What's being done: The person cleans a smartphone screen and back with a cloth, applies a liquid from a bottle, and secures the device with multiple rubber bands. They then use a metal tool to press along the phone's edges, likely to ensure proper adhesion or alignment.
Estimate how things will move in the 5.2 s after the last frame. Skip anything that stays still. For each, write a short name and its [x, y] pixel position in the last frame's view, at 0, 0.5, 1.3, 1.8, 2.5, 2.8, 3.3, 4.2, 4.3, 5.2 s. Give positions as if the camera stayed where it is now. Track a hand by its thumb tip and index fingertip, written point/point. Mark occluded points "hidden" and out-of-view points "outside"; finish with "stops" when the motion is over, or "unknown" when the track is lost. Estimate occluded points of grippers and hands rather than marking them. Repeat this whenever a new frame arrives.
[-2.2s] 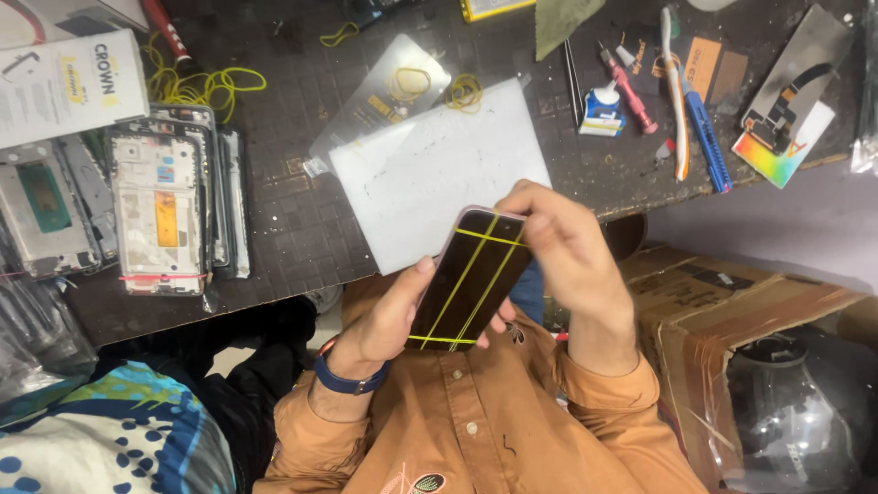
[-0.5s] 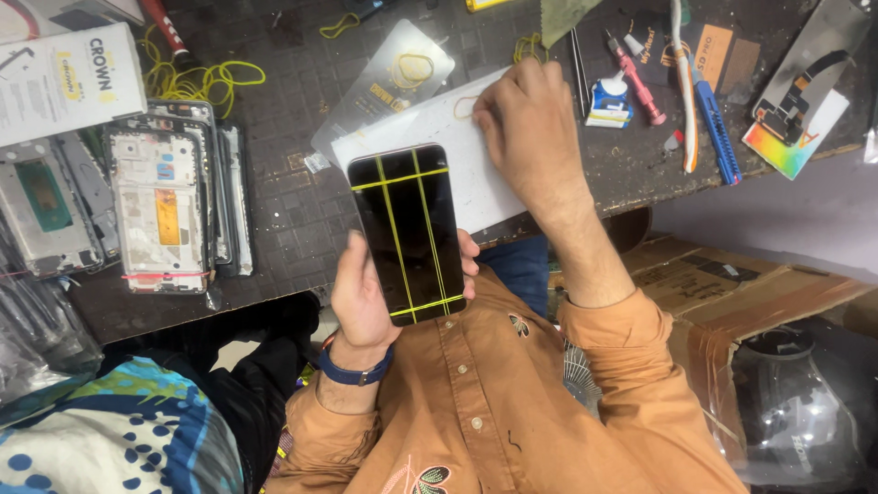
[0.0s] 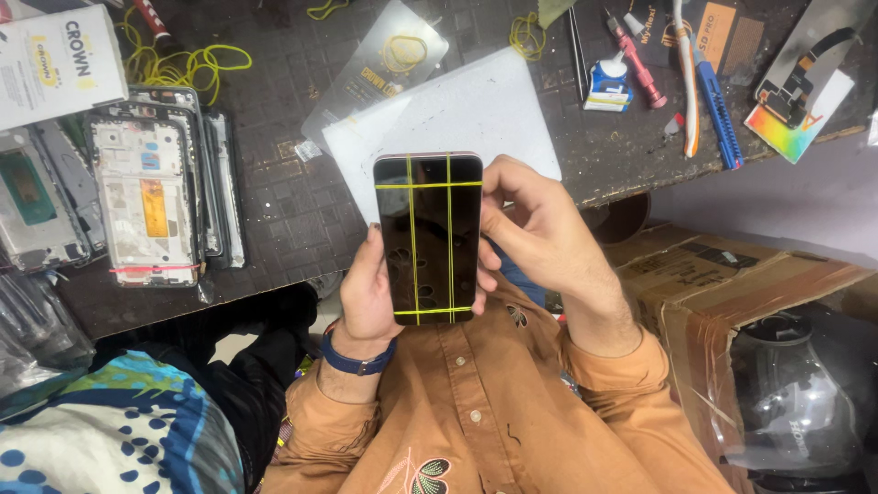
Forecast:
pink smartphone with black screen: [429, 239] [446, 273] [472, 318] [488, 292] [487, 332] [487, 323] [480, 270] [472, 285] [473, 285] [493, 307]
yellow rubber band: [503, 141] [553, 207] [496, 246] [502, 277] [544, 275] [493, 327] [471, 283] [472, 283] [473, 285] [496, 307]
left hand: [367, 217]/[470, 212] [395, 259]/[455, 260] [458, 349]/[476, 267] [467, 335]/[483, 271] [476, 363]/[501, 293] [466, 355]/[472, 287] [482, 310]/[493, 265] [424, 267]/[504, 276] [426, 268]/[506, 279] [450, 290]/[507, 270]
right hand: [477, 208]/[474, 215] [676, 195]/[626, 149] [568, 193]/[537, 203] [481, 362]/[470, 334] [602, 202]/[582, 254] [526, 317]/[514, 292] [505, 321]/[491, 292] [516, 289]/[527, 214] [517, 286]/[529, 215] [520, 280]/[510, 223]

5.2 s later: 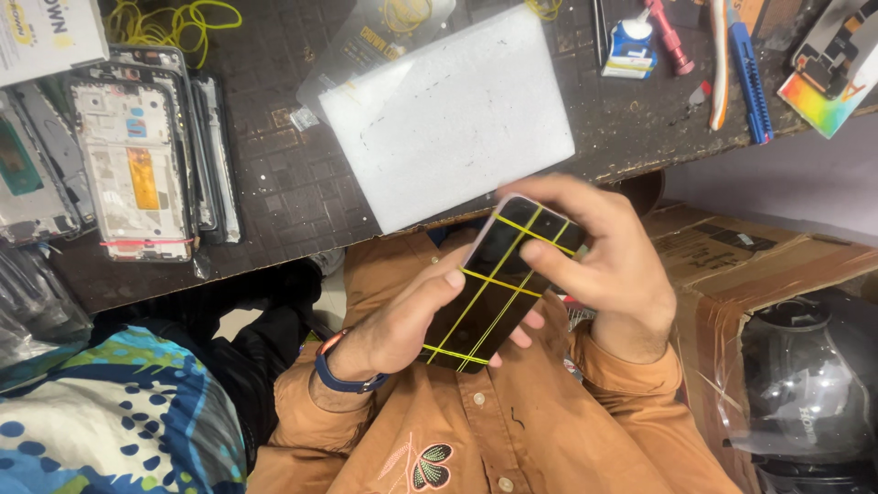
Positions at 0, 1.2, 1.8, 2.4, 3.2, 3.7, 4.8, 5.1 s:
pink smartphone with black screen: [499, 284] [410, 211] [412, 206] [424, 191] [459, 239] [451, 232] [464, 258] [435, 256]
yellow rubber band: [502, 284] [433, 238] [435, 234] [441, 225] [463, 274] [460, 267] [444, 289] [446, 292]
yellow rubber band: hidden hidden outside [551, 45] [530, 127] [515, 180] [440, 266] [512, 240]
yellow rubber band: hidden hidden outside [577, 13] stops
left hand: [454, 266]/[515, 245] [357, 226]/[432, 139] [342, 201]/[437, 139] [357, 174]/[472, 156] [407, 191]/[517, 201] [393, 190]/[510, 198] [416, 215]/[492, 219] [415, 252]/[486, 231]
right hand: [528, 256]/[519, 195] outside outside [559, 49]/[558, 50] [521, 183]/[523, 193] [532, 190]/[524, 192] [497, 295]/[465, 270] [608, 216]/[588, 228]

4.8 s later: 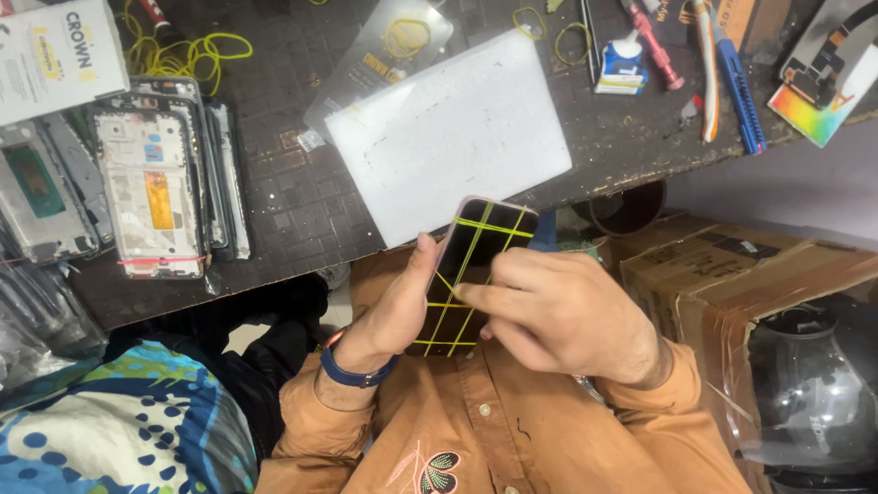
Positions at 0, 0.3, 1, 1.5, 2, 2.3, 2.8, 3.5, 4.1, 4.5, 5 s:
pink smartphone with black screen: [469, 274] [441, 273] [495, 290] [454, 302] [495, 288] [483, 265] [463, 284] [486, 302] [496, 314] [493, 312] [375, 245]
yellow rubber band: [450, 305] [452, 308] hidden hidden hidden hidden [455, 316] [470, 334] [481, 346] [478, 345] [412, 272]
yellow rubber band: [446, 283] [515, 257] [513, 282] [512, 301] [489, 288] [475, 280] [468, 275] [492, 294] [503, 306] [498, 304] [358, 244]
left hand: [422, 234]/[496, 236] [422, 270]/[490, 249] [483, 337]/[494, 264] [476, 334]/[507, 274] [477, 334]/[475, 264] [488, 318]/[483, 259] [415, 267]/[484, 235] [442, 269]/[517, 260] [455, 276]/[532, 278] [448, 274]/[529, 276] [332, 288]/[374, 186]
right hand: [502, 310]/[470, 287] [608, 233]/[590, 245] [486, 345]/[480, 332] [574, 262]/[573, 274] [502, 342]/[495, 303] [476, 348]/[470, 306] [524, 269]/[527, 267] [580, 221]/[535, 205] [541, 230]/[531, 234] [536, 219]/[525, 227] [459, 337]/[495, 305]

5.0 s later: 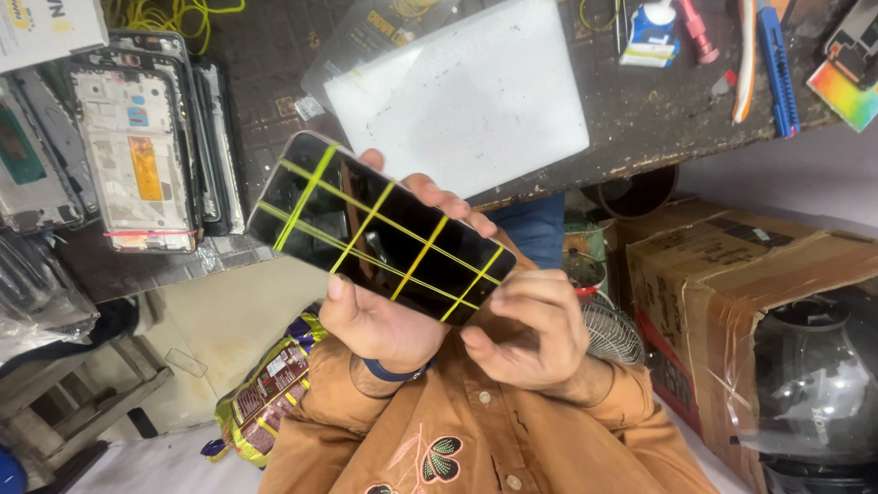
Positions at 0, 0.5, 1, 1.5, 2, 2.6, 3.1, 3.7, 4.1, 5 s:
pink smartphone with black screen: [380, 228] [369, 250] [397, 239] [498, 284] [503, 282] [506, 301] [519, 231] [448, 185] [453, 198] [450, 187]
yellow rubber band: [418, 258] [407, 268] [432, 273] [482, 327] [489, 320] [502, 334] hidden hidden hidden hidden
yellow rubber band: [362, 226] [344, 250] [385, 236] [520, 276] [482, 287] [485, 299] hidden hidden hidden hidden
long metal tweezers: [619, 26] [619, 26] [619, 26] [619, 26] [619, 26] [619, 26] [619, 26] [619, 26] outside outside
left hand: [333, 274]/[380, 163] [338, 304]/[343, 188] [336, 277]/[417, 186] [454, 292]/[493, 236] [458, 286]/[495, 226] [471, 308]/[538, 285] [497, 247]/[471, 131] [504, 187]/[471, 105] [500, 200]/[485, 114] [494, 194]/[481, 100]
right hand: [465, 326]/[504, 295] [453, 323]/[493, 301] [493, 333]/[513, 299] [494, 275]/[503, 197] [500, 254]/[506, 200] [516, 275]/[505, 233] [496, 231]/[549, 231] outside outside outside

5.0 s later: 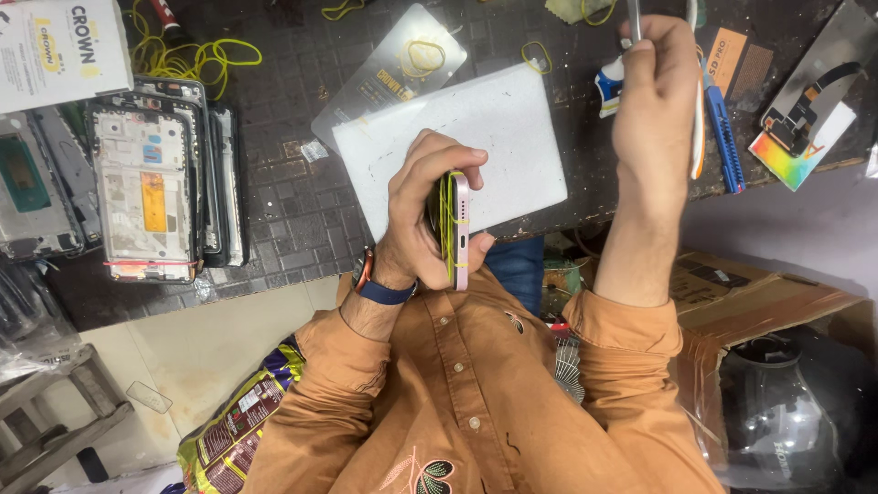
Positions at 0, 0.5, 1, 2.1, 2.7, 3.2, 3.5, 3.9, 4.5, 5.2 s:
pink smartphone with black screen: [451, 229] [454, 232] [463, 233] [480, 240] [475, 234] [463, 233] [463, 232] [464, 239] [468, 243] [458, 230]
long metal tweezers: [635, 23] [671, 100] [672, 214] [633, 297] [579, 326] [500, 369] [488, 348] [576, 337] [595, 342] [494, 356]
left hand: [490, 236]/[481, 155] [490, 238]/[484, 156] [496, 240]/[491, 156] [515, 260]/[503, 159] [500, 234]/[492, 165] [488, 216]/[483, 163] [501, 229]/[484, 165] [505, 236]/[483, 168] [500, 232]/[488, 171] [494, 227]/[475, 160]
right hand: [640, 38]/[628, 24] [667, 120]/[658, 106] [603, 231]/[631, 212] [542, 267]/[583, 254] [501, 255]/[522, 251] [477, 277]/[495, 290] [479, 275]/[492, 305] [507, 284]/[549, 292] [519, 287]/[545, 281] [474, 266]/[477, 275]

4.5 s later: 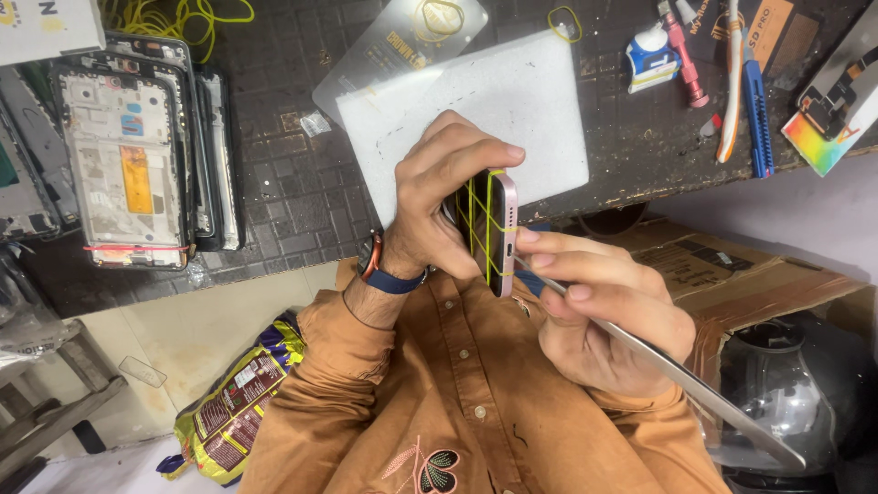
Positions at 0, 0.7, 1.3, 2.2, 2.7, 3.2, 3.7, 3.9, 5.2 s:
pink smartphone with black screen: [488, 231] [478, 216] [482, 222] [488, 225] [494, 222] [487, 213] [488, 213] [488, 213] [494, 220]
long metal tweezers: [661, 364] [549, 378] [538, 360] [684, 315] [663, 347] [570, 359] [555, 344] [551, 338] [670, 293]
left hand: [523, 219]/[517, 152] [516, 213]/[502, 139] [510, 211]/[505, 148] [523, 223]/[508, 145] [527, 223]/[511, 145] [521, 213]/[501, 136] [525, 216]/[499, 136] [523, 211]/[501, 133] [524, 215]/[504, 140]
right hand: [549, 283]/[582, 280] [500, 258]/[511, 273] [496, 264]/[520, 288] [581, 278]/[606, 253] [536, 259]/[549, 247] [501, 269]/[523, 268] [507, 257]/[531, 275] [506, 257]/[528, 274] [558, 255]/[586, 235]

